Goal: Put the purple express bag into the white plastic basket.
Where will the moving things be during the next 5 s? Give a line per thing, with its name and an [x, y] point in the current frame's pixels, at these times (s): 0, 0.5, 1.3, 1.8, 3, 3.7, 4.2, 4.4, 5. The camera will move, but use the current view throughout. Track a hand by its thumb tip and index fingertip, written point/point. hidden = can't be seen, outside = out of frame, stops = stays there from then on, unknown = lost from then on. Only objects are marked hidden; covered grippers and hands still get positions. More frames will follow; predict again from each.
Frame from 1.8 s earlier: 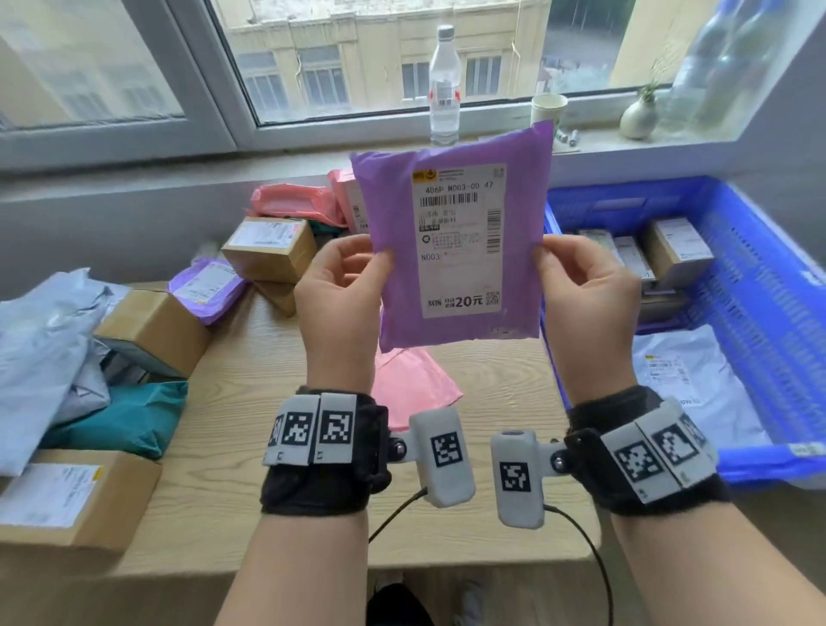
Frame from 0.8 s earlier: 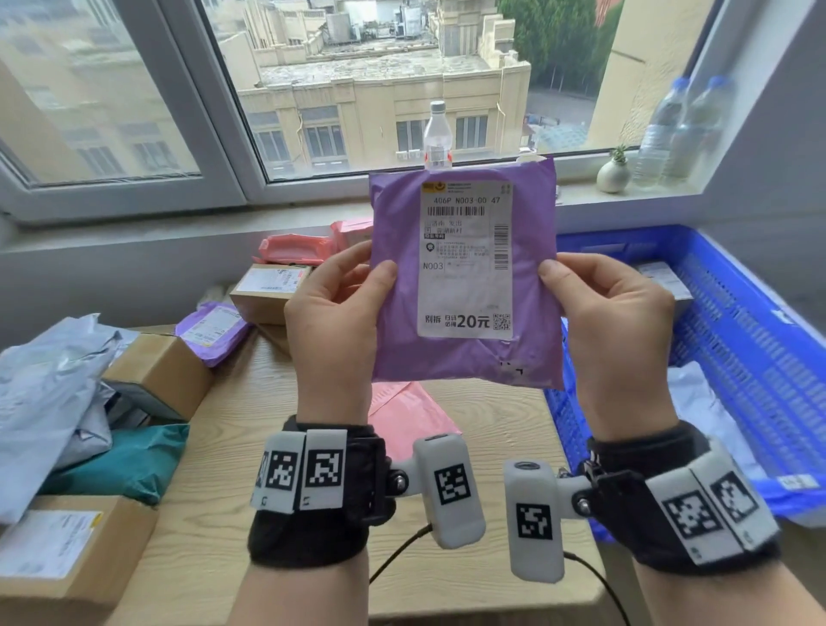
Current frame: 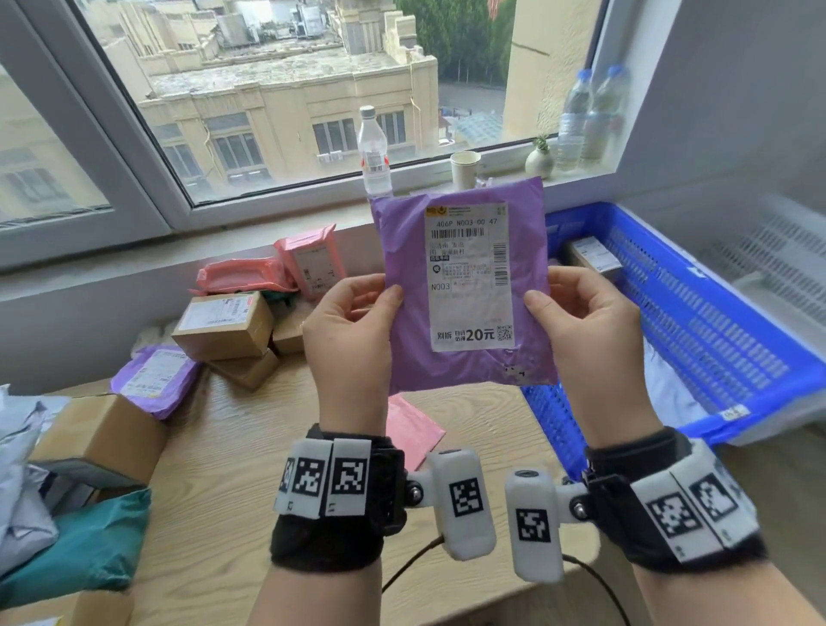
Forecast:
purple express bag: [466, 285] [671, 323] outside outside [770, 226] [699, 256] [688, 266] [692, 268] [683, 278]
left hand: [397, 289]/[398, 281] [603, 308]/[602, 307] outside outside [735, 239]/[724, 238] [690, 243]/[676, 245] [680, 252]/[670, 248] stops
right hand: [529, 294]/[531, 277] [732, 348]/[754, 327] outside outside [798, 227]/[795, 229] [726, 252]/[711, 252] [708, 270]/[701, 251] [707, 278]/[686, 267] [695, 291]/[673, 279]

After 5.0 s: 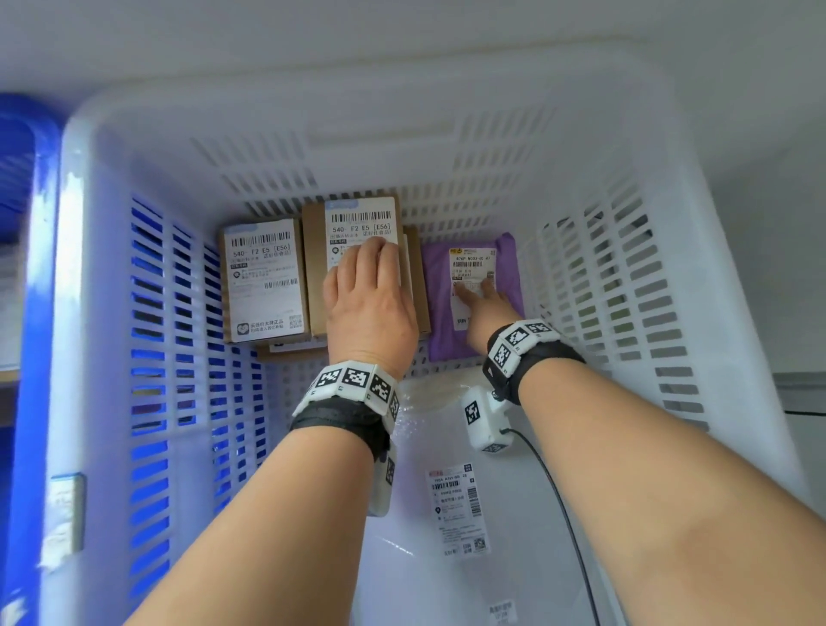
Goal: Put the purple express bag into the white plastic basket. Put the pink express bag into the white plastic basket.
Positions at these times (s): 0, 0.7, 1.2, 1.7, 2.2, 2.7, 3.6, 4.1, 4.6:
left hand: [396, 288]/[390, 253] [384, 344]/[384, 273] outside/[203, 495] unknown
right hand: [474, 331]/[460, 283] [497, 326]/[508, 274] outside/[418, 477] unknown

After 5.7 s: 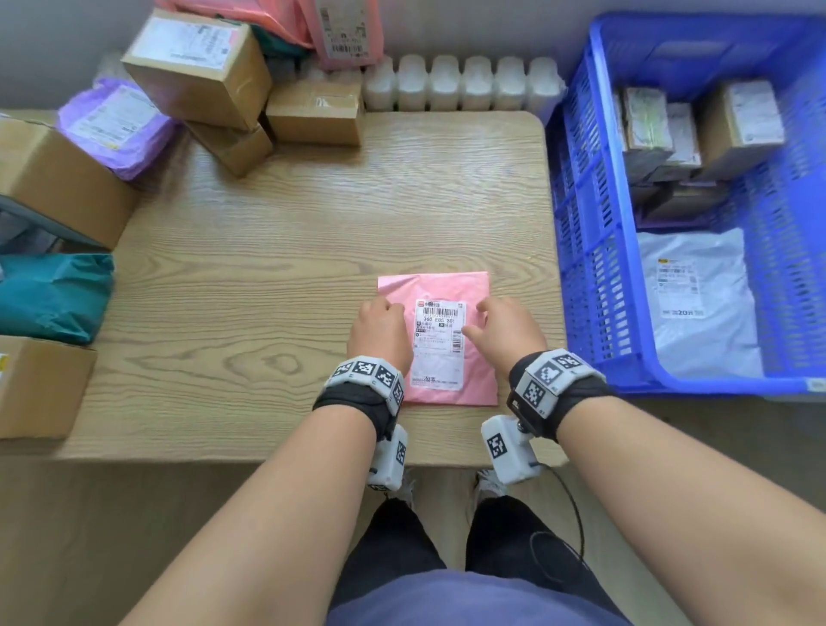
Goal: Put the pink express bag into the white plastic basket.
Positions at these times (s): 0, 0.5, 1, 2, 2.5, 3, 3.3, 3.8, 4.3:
pink express bag: [436, 338] [436, 339] [439, 333] outside outside outside outside [634, 59] [766, 259]
left hand: [398, 326]/[400, 314] [400, 354]/[397, 351] [404, 336]/[407, 335] outside outside outside outside outside [762, 204]/[764, 213]
right hand: [463, 326]/[476, 312] [464, 345]/[475, 337] [481, 332]/[475, 333] outside outside outside outside outside outside

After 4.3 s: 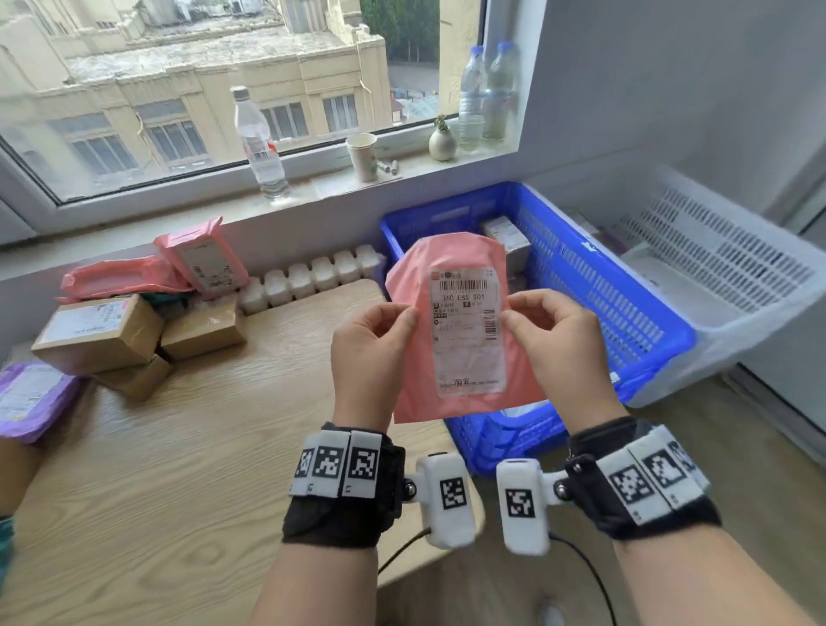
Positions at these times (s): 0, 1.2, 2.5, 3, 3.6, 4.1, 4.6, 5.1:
pink express bag: [461, 328] [687, 232] [702, 199] [646, 205] [607, 231] [603, 236] [598, 250] [600, 247]
left hand: [414, 310]/[418, 313] [656, 223]/[666, 221] [674, 200]/[676, 197] [626, 210]/[623, 210] [594, 223]/[579, 212] stops
right hand: [503, 315]/[504, 304] [720, 236]/[718, 222] [721, 193]/[717, 190] [663, 197]/[656, 198] [622, 218]/[614, 220] [617, 241]/[602, 229] [601, 265]/[584, 245] [604, 258]/[592, 244]

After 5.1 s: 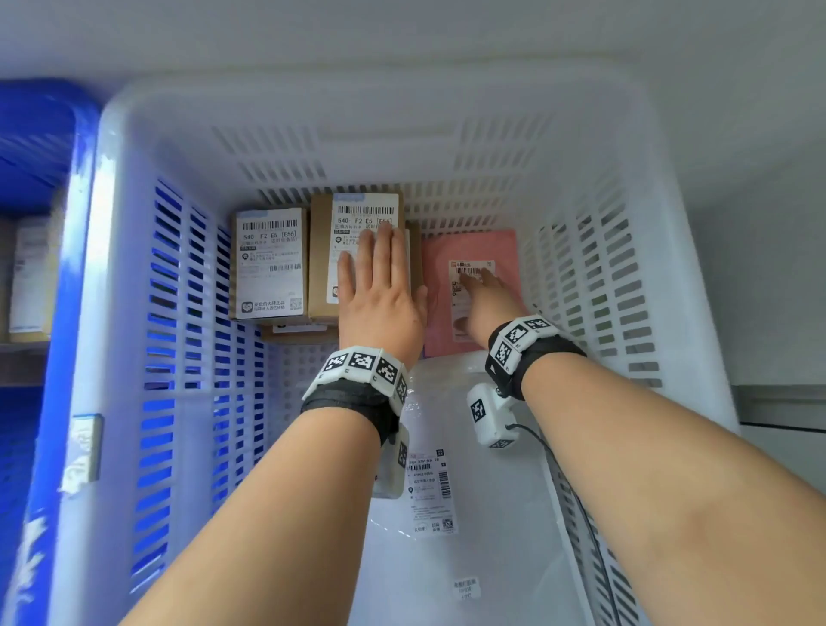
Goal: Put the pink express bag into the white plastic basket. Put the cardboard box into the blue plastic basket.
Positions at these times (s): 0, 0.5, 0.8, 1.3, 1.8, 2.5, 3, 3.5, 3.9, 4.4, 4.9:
left hand: [418, 281]/[391, 231] [394, 339]/[374, 271] [354, 445]/[331, 341] outside unknown
right hand: [459, 321]/[465, 272] [484, 331]/[493, 276] [466, 420]/[484, 328] outside unknown

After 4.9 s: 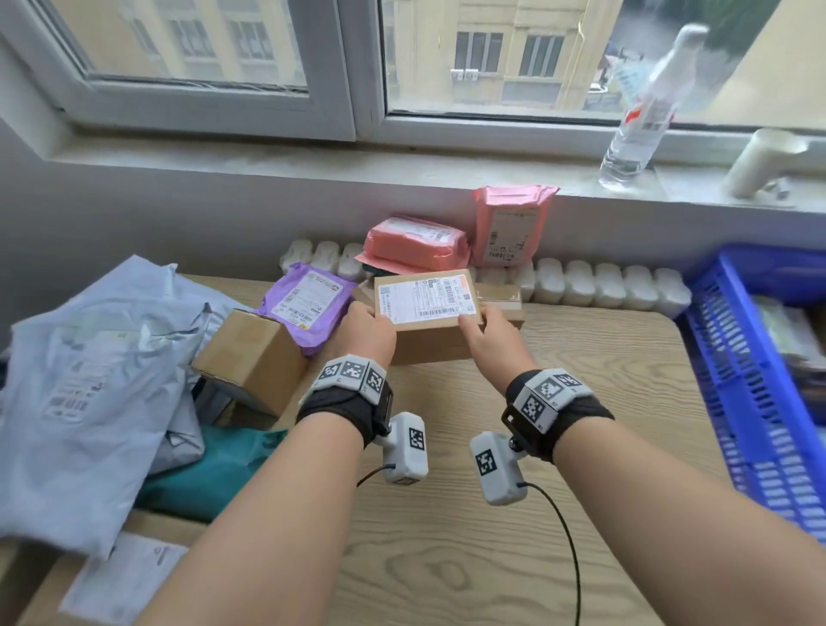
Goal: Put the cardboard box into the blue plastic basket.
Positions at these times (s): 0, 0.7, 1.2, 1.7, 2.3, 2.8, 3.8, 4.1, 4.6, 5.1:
cardboard box with white shipping label: [427, 312] [524, 483] [547, 513] [557, 486] [624, 349] [756, 265] outside outside outside outside
left hand: [376, 319]/[375, 316] [495, 512]/[474, 495] [514, 518]/[506, 525] [536, 499]/[529, 500] [591, 381]/[570, 353] [728, 352]/[642, 249] unknown
right hand: [463, 311]/[470, 320] [582, 490]/[578, 456] [590, 523]/[592, 505] [615, 497]/[595, 478] [758, 391]/[729, 345] outside unknown

